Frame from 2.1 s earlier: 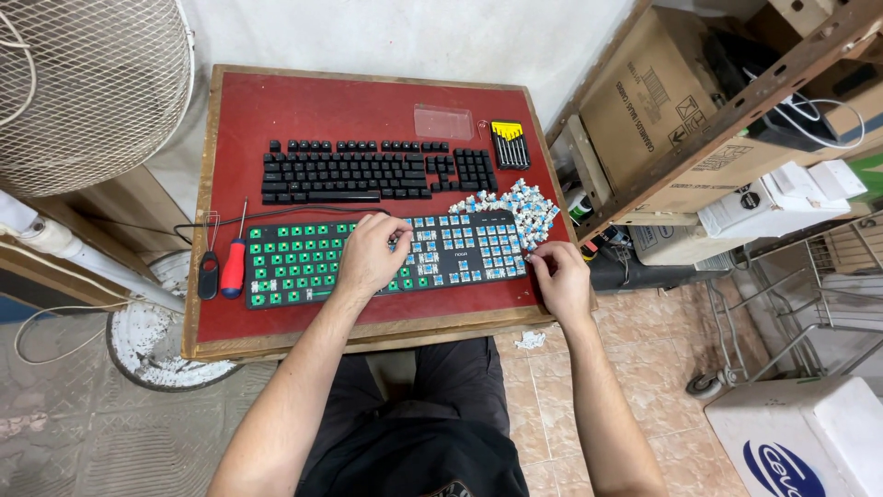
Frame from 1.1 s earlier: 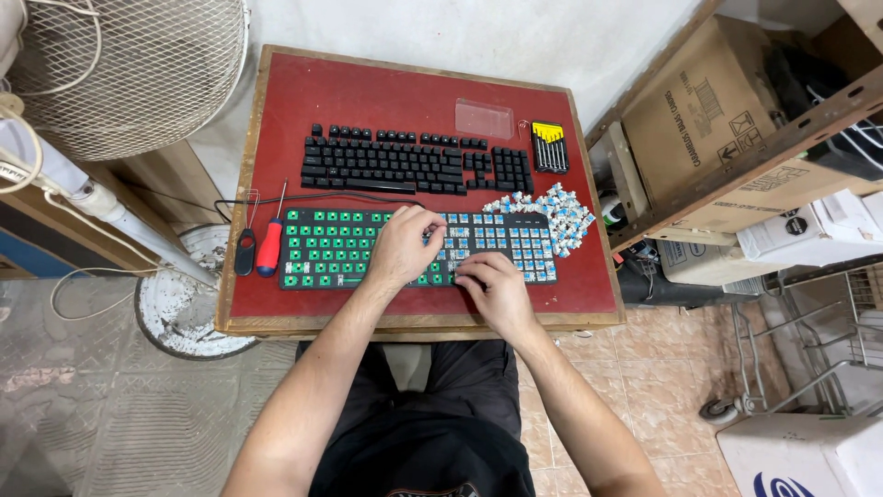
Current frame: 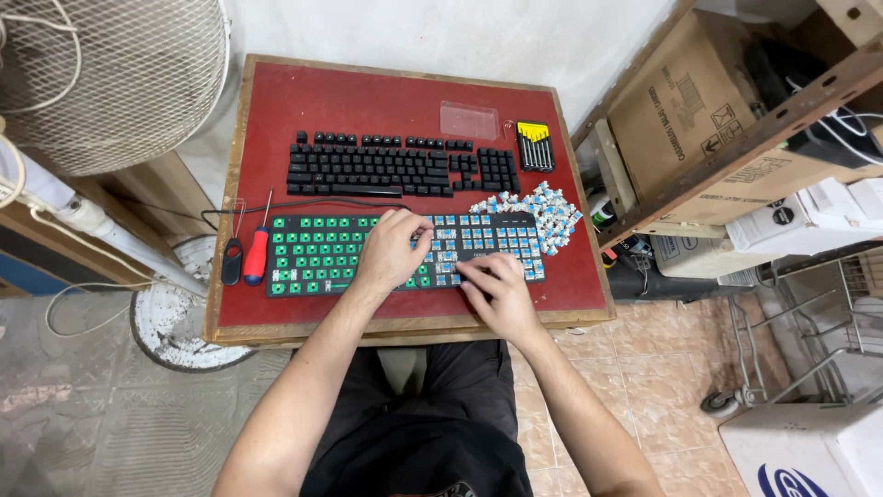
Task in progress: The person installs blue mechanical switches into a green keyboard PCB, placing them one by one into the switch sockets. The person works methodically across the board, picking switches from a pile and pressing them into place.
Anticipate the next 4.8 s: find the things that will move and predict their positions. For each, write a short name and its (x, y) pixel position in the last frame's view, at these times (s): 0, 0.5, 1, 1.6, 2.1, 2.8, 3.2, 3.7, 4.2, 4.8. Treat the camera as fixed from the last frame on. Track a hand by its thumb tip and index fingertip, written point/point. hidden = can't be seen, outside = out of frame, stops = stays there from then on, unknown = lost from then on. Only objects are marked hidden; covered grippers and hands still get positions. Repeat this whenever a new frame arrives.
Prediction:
blue keyboard switch: hidden hidden hidden (569, 242) (495, 227) (419, 249) (424, 260) (421, 262) (408, 263) (411, 270)
left hand: (429, 232)/(429, 230) (532, 251)/(534, 240) (555, 263)/(556, 241) (558, 278)/(566, 267) (499, 236)/(504, 221) (416, 258)/(425, 243) (420, 265)/(432, 253) (418, 267)/(425, 256) (407, 271)/(415, 255) (411, 269)/(411, 268)
right hand: (462, 282)/(454, 265) (599, 243)/(599, 233) (595, 243)/(596, 234) (596, 243)/(596, 233) (527, 245)/(527, 234) (450, 258)/(445, 248) stops

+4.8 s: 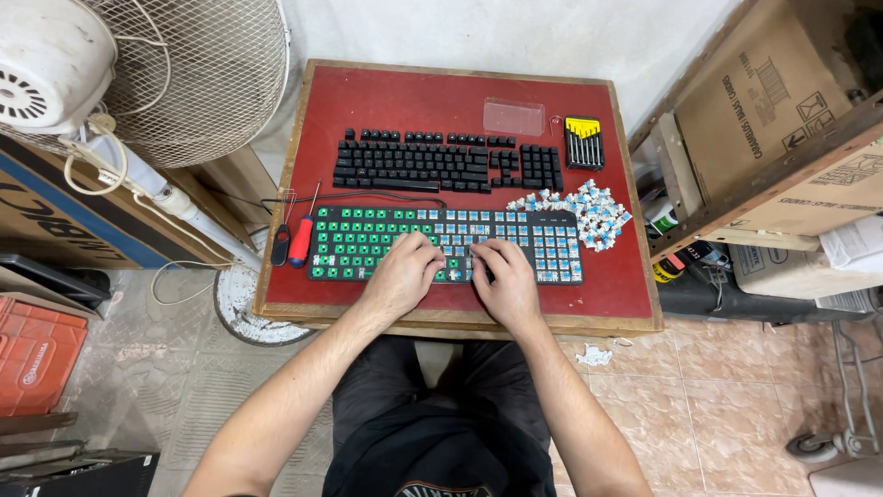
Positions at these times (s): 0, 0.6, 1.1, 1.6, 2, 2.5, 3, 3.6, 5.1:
left hand: (441, 263)/(441, 262) (456, 284)/(454, 270) (454, 269)/(458, 262) (453, 266)/(451, 263) (465, 273)/(474, 250) (454, 275)/(459, 265) (452, 281)/(452, 275) (455, 278)/(452, 276) (452, 247)/(441, 229)
right hand: (477, 258)/(470, 249) (477, 258)/(471, 248) (477, 259)/(471, 248) (477, 258)/(472, 247) (466, 262)/(470, 256) (473, 259)/(472, 257) (473, 259)/(471, 258) (472, 260)/(470, 258) (589, 211)/(604, 203)

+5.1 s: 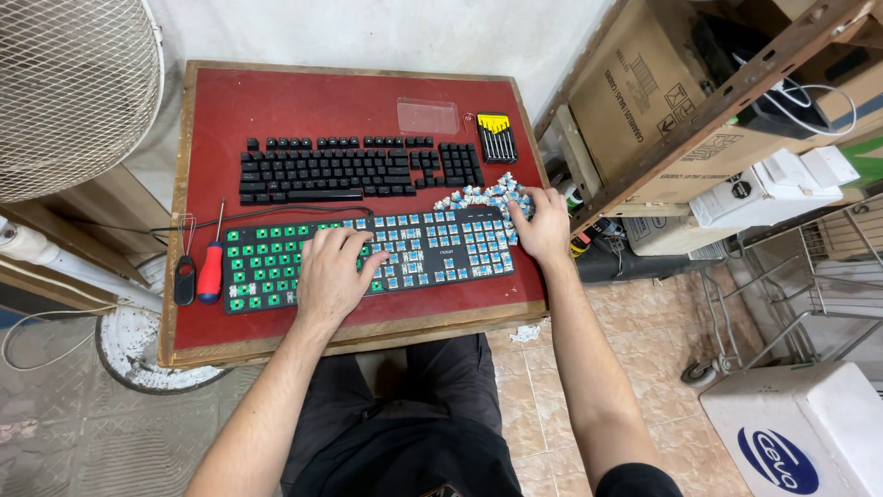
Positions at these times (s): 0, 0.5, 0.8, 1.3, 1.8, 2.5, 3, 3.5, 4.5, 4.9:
handful of blue switches: (528, 207) (535, 207) (551, 204) (404, 228) (372, 244) hidden hidden hidden hidden hidden
blue keyboard switch: hidden hidden hidden hidden hidden (370, 231) (335, 226) (329, 227) hidden hidden
blue keyboard switch: hidden hidden hidden hidden hidden hidden hidden hidden (284, 231) (323, 218)
left hand: (384, 254)/(369, 237) (382, 254)/(369, 237) (383, 253)/(369, 238) (344, 212)/(390, 203) (334, 213)/(366, 205) (295, 203)/(308, 224) (283, 203)/(299, 224) (270, 202)/(291, 220) (256, 200)/(276, 193) (260, 201)/(282, 196)
right hand: (509, 203)/(521, 193) (522, 197)/(532, 206) (542, 189)/(541, 202) (404, 191)/(401, 210) (399, 188)/(368, 194) (374, 238)/(371, 220) (332, 228)/(332, 220) (328, 228)/(333, 224) (279, 242)/(281, 224) (325, 216)/(311, 209)

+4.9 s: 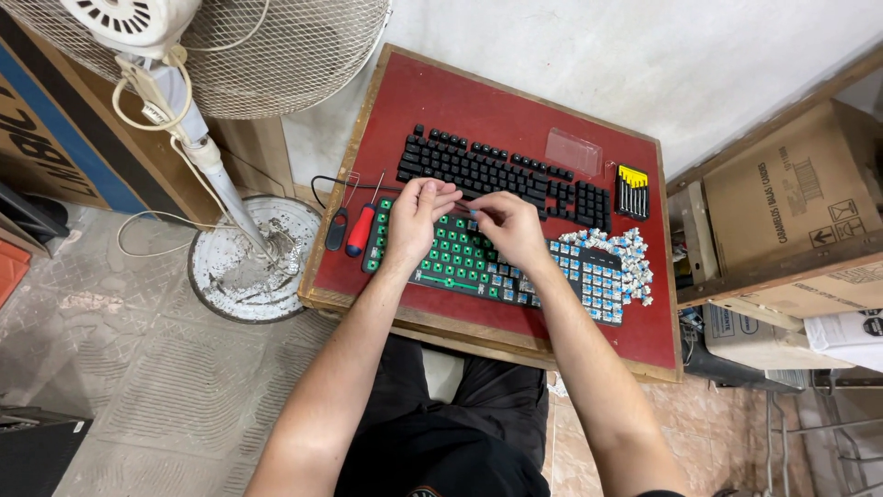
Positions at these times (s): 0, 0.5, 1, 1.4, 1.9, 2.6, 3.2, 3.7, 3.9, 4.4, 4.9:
left hand: (428, 182)/(444, 183) (428, 183)/(444, 184) (428, 184)/(444, 186) (426, 181)/(443, 185) (420, 177)/(439, 178) (409, 181)/(427, 181) (407, 179)/(427, 179) (405, 176)/(428, 172) (414, 179)/(435, 170) (451, 194)/(462, 202) (485, 235)/(489, 219)
right hand: (477, 213)/(468, 203) (465, 228)/(466, 217) (463, 219)/(462, 217) (462, 225)/(464, 221) (426, 211)/(429, 201) (443, 226)/(446, 214) (448, 221)/(444, 216) (447, 211)/(446, 205) (426, 212)/(427, 196) (492, 216)/(488, 200) (500, 230)/(496, 215)

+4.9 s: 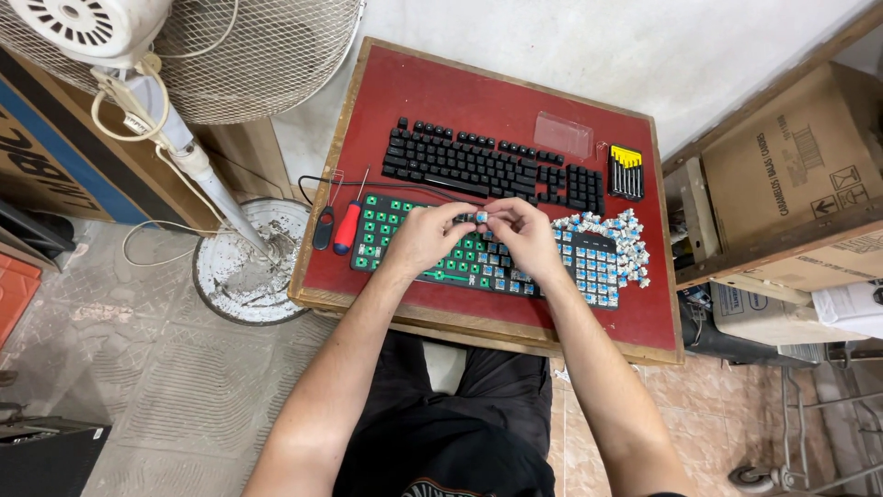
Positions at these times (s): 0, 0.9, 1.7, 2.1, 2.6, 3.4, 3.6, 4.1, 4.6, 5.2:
blue keyboard switch: hidden hidden hidden (489, 218) (480, 240) (482, 246) (483, 243) hidden hidden hidden
blue keyboard switch: hidden hidden hidden hidden hidden hidden (430, 218) (477, 222) (463, 227) hidden
left hand: (471, 227)/(474, 211) (449, 202)/(455, 197) (415, 171)/(456, 176) (461, 191)/(473, 198) (455, 194)/(466, 204) (435, 179)/(454, 192) (405, 167)/(447, 177) (474, 212)/(480, 207) (460, 228)/(466, 223) (459, 227)/(458, 228)
right hand: (487, 221)/(483, 207) (483, 232)/(483, 228) (479, 214)/(479, 209) (489, 221)/(483, 206) (489, 245)/(480, 242) (489, 251)/(483, 248) (493, 247)/(482, 242) (484, 225)/(481, 214) (515, 239)/(512, 229) (513, 242)/(511, 233)

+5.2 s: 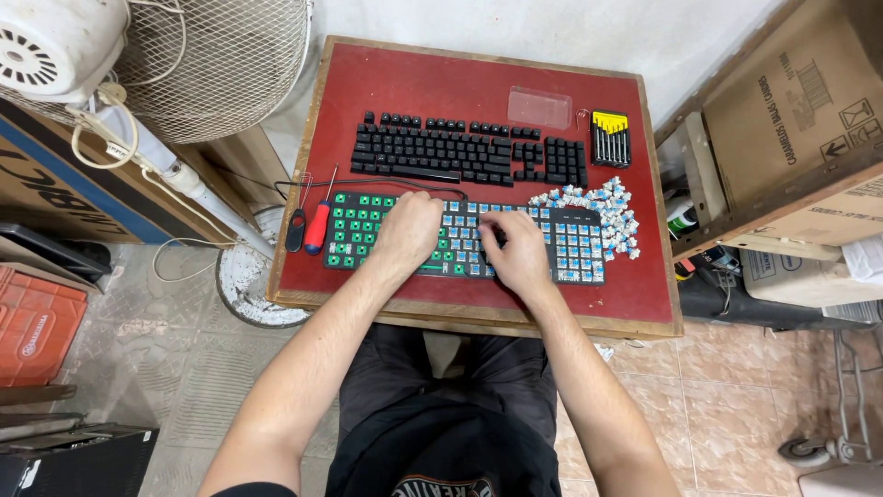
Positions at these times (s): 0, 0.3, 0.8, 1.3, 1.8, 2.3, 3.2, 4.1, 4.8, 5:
handful of blue switches: hidden hidden (620, 202) (612, 207) (617, 211) (623, 213) (647, 216) (464, 235) (399, 219) (383, 205)
blue keyboard switch: hidden hidden hidden hidden hidden hidden hidden hidden (421, 233) (437, 223)
left hand: (434, 217)/(434, 219) (439, 216)/(435, 215) (527, 252)/(522, 231) (527, 254)/(519, 236) (526, 253)/(518, 237) (525, 253)/(517, 239) (531, 240)/(525, 229) (438, 206)/(463, 195) (370, 185)/(394, 193) (356, 170)/(379, 180)
right hand: (483, 227)/(480, 218) (497, 222)/(492, 213) (604, 207)/(629, 178) (586, 210)/(605, 185) (595, 206)/(605, 196) (606, 205)/(618, 203) (659, 183)/(652, 201) (506, 184)/(468, 197) (428, 232)/(428, 227) (442, 220)/(442, 215)

